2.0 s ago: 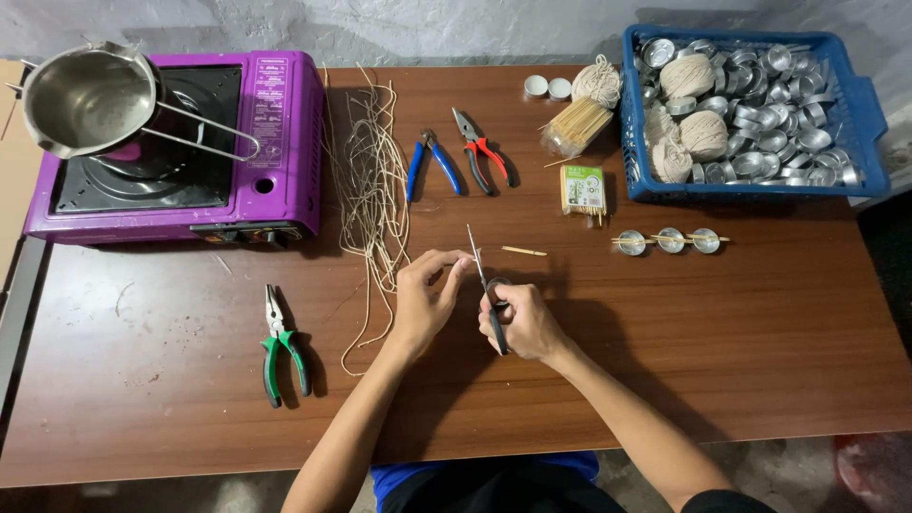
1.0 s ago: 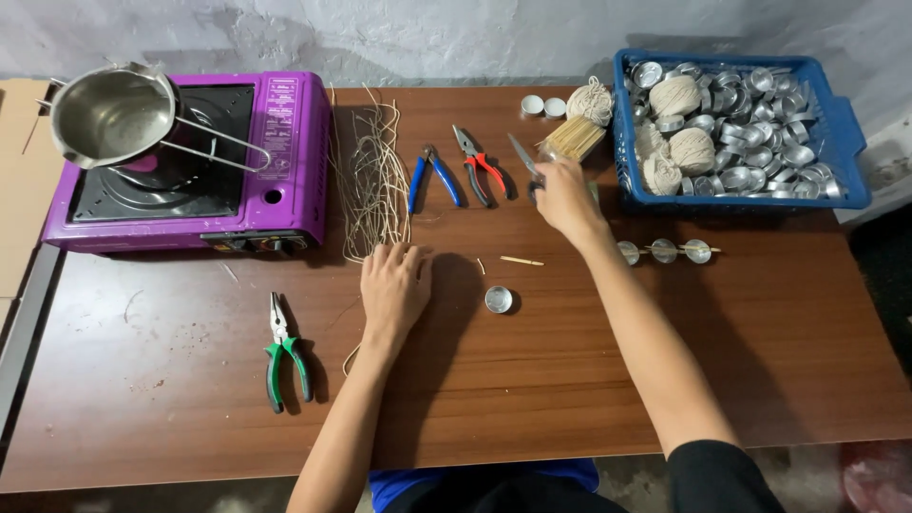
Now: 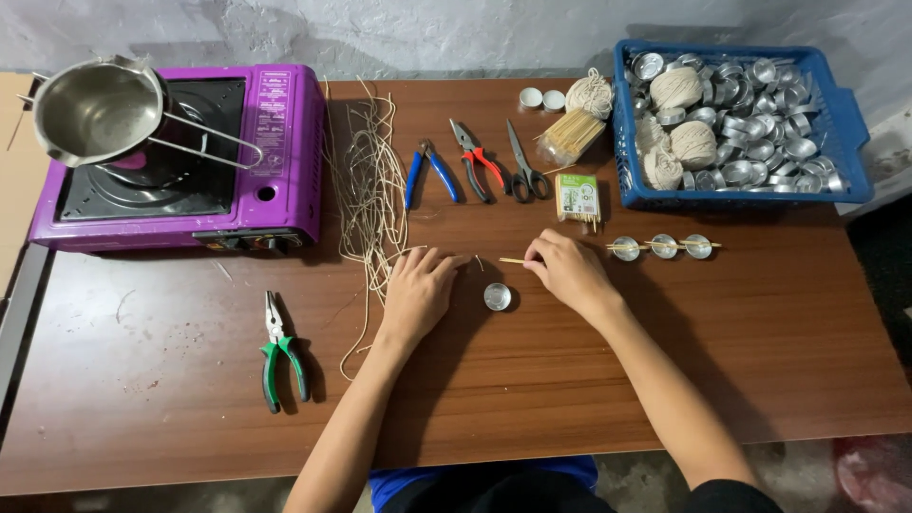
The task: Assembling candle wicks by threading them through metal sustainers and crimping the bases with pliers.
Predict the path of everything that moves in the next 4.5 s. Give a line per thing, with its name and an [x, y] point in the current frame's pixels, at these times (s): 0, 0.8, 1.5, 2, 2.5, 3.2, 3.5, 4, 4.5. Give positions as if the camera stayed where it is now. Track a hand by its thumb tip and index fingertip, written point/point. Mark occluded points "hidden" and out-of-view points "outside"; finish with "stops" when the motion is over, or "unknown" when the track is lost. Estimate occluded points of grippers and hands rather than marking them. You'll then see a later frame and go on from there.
pair of toothpicks: [517, 261] [526, 258] [501, 288] [500, 279] [499, 277] [495, 277] [495, 278] [493, 290] [492, 299]
short wick piece: [479, 262] [479, 262] [494, 273] [491, 273] [492, 271] [499, 277] [501, 278] hidden hidden
left hand: [454, 271]/[462, 264] [474, 266]/[469, 264] [492, 278]/[498, 271] [486, 273]/[492, 265] [492, 274]/[494, 269] [495, 286]/[476, 259] [494, 286]/[476, 261] [499, 292]/[492, 270] [496, 298]/[488, 291]
right hand: [532, 269]/[534, 263] [536, 271]/[530, 259] [503, 296]/[500, 287] [505, 290]/[501, 281] [508, 289]/[503, 279] [507, 285]/[502, 268] [506, 283]/[500, 268] [500, 298]/[494, 285] [497, 307]/[490, 297]

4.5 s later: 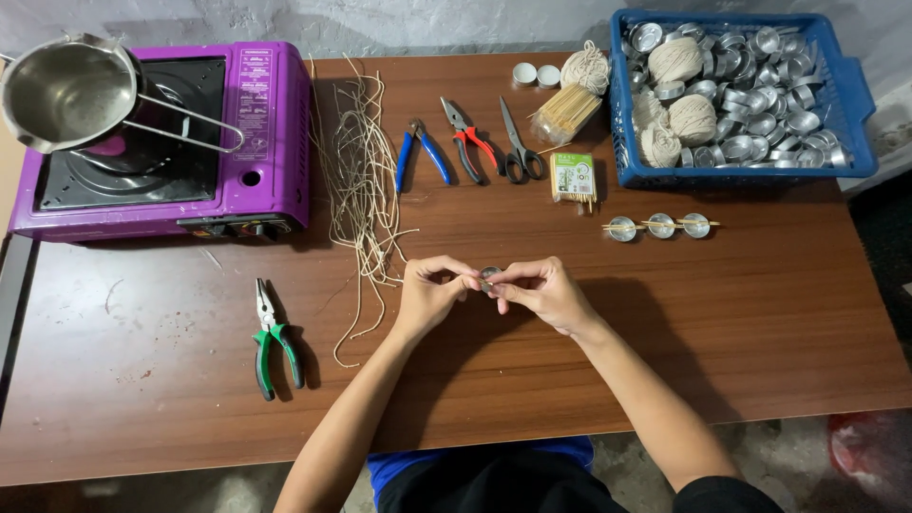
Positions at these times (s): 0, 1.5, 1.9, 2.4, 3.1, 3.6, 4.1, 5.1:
right hand: [490, 291]/[483, 280] [498, 270]/[494, 271] [501, 271]/[496, 274] [496, 274]/[493, 274] [500, 275]/[496, 275] [498, 277]/[494, 274] [507, 272]/[502, 270] [509, 283]/[505, 281]

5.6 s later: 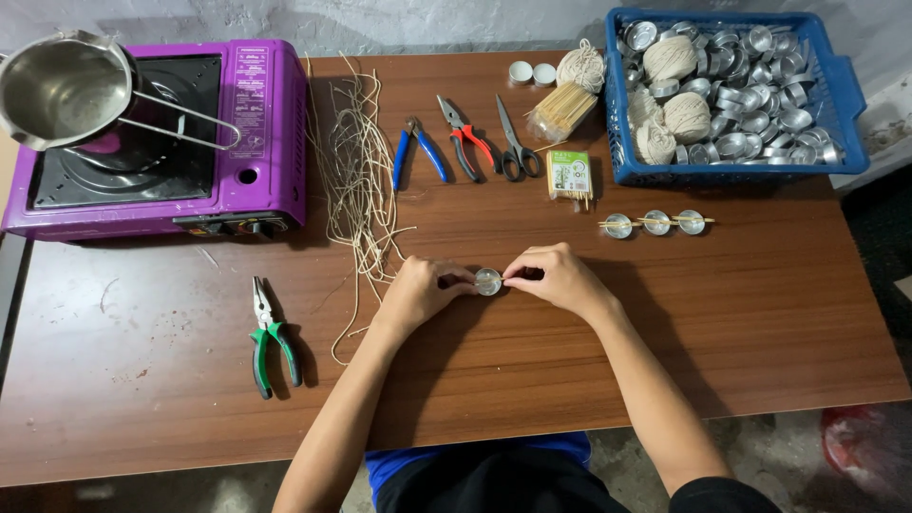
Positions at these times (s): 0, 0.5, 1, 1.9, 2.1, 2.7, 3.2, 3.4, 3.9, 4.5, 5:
aluminium tealight cup: [487, 282] [487, 282] [487, 282] [487, 282] [487, 282] [487, 282] [504, 270] [544, 250] [585, 233] stops
pair of toothpicks: [492, 281] [492, 281] [491, 281] [492, 277] [493, 277] [494, 277] [507, 268] [547, 249] [588, 233] stops
short wick piece: [489, 281] [489, 281] [489, 281] [491, 277] [491, 277] [490, 277] [504, 268] [544, 248] [585, 232] stops
left hand: [475, 290]/[474, 281] [475, 296]/[472, 282] [475, 289]/[474, 282] [477, 285]/[474, 275] [477, 285]/[475, 275] [469, 300]/[464, 267] [465, 301]/[456, 269] [470, 299]/[458, 266] [474, 301]/[464, 270] stops
right hand: [507, 282]/[504, 278] [508, 287]/[506, 278] [511, 285]/[510, 285] [511, 281]/[509, 278] [511, 280]/[510, 275] [501, 305]/[497, 262] [510, 287]/[511, 260] [547, 267]/[551, 239] [588, 253]/[591, 224] [590, 253]/[590, 219] [612, 228]/[613, 215]

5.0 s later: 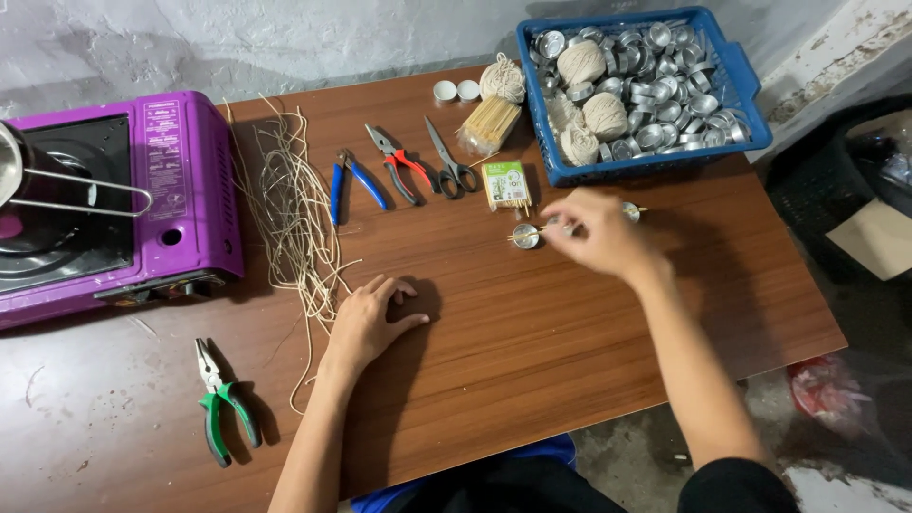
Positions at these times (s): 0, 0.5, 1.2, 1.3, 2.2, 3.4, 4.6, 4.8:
aluminium tealight cup: hidden [600, 99] [543, 166] [494, 234] [417, 312] stops
wooden toothpick: hidden hidden hidden hidden hidden [529, 221] [457, 300] [457, 300]
left hand: [422, 323]/[409, 295] [426, 315]/[408, 297] [422, 319]/[408, 296] [421, 317]/[407, 296] [341, 274]/[340, 266] [341, 280]/[342, 275] stops
right hand: [543, 232]/[542, 219] [592, 105]/[584, 80] [546, 152]/[540, 139] [494, 223]/[485, 212] [442, 316]/[434, 287] [541, 235]/[550, 243] [523, 209]/[525, 209] [527, 210]/[529, 211]

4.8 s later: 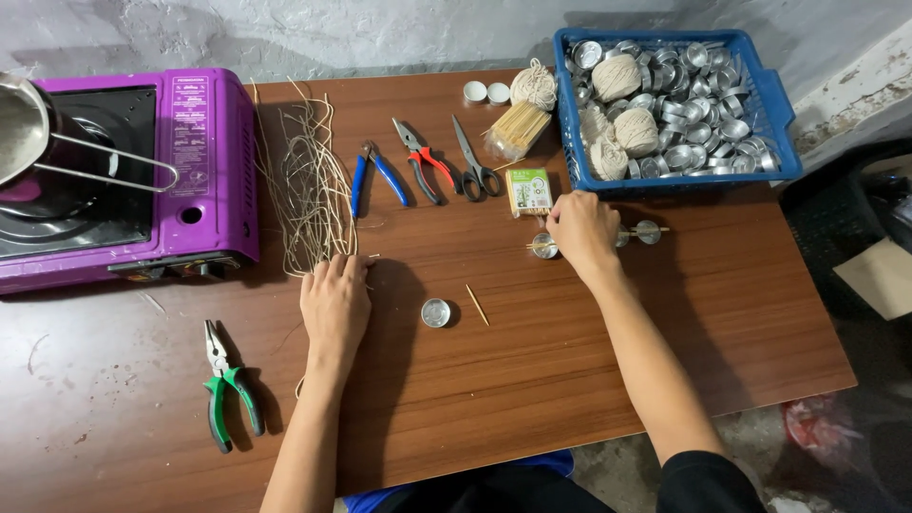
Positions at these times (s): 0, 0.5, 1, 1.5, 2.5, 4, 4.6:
wooden toothpick: [477, 305] [477, 305] [477, 305] [467, 294] [460, 289] hidden [465, 295]
wooden toothpick: hidden [556, 226] [476, 303] [468, 293] [460, 288] hidden [467, 292]
left hand: [359, 268]/[365, 266] [361, 271]/[363, 267] [350, 265]/[355, 262] [313, 297]/[314, 286] [261, 340]/[264, 342] [401, 293]/[401, 288] [399, 339]/[399, 332]
right hand: [553, 220]/[555, 221] [567, 247]/[571, 254] [507, 327]/[511, 303] [480, 304]/[481, 300] [474, 294]/[479, 288] [443, 282]/[443, 284] [458, 264]/[459, 264]

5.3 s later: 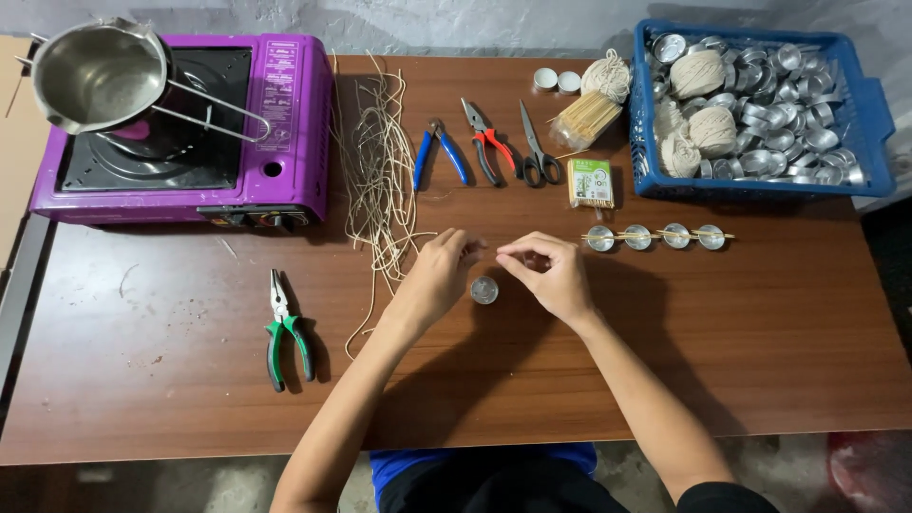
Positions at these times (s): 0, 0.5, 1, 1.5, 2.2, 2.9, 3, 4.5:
wooden toothpick: [518, 271] [517, 269] [495, 269] [486, 258] [491, 263] [492, 264] [492, 264] [483, 257]
wooden toothpick: [520, 269] [519, 268] [497, 267] [487, 257] [493, 262] [493, 263] [493, 263] [485, 255]
short wick piece: [489, 249] [450, 241] hidden hidden [483, 260] hidden hidden [482, 255]
left hand: [482, 255]/[477, 250] [452, 247]/[452, 245] [468, 253]/[471, 246] [485, 255]/[489, 254] stops
right hand: [499, 259]/[498, 252] [526, 276]/[533, 277] [497, 279]/[497, 279] [491, 270]/[489, 257] [494, 266]/[487, 255] [497, 267]/[490, 258] [497, 267]/[490, 258] [488, 267]/[481, 258]

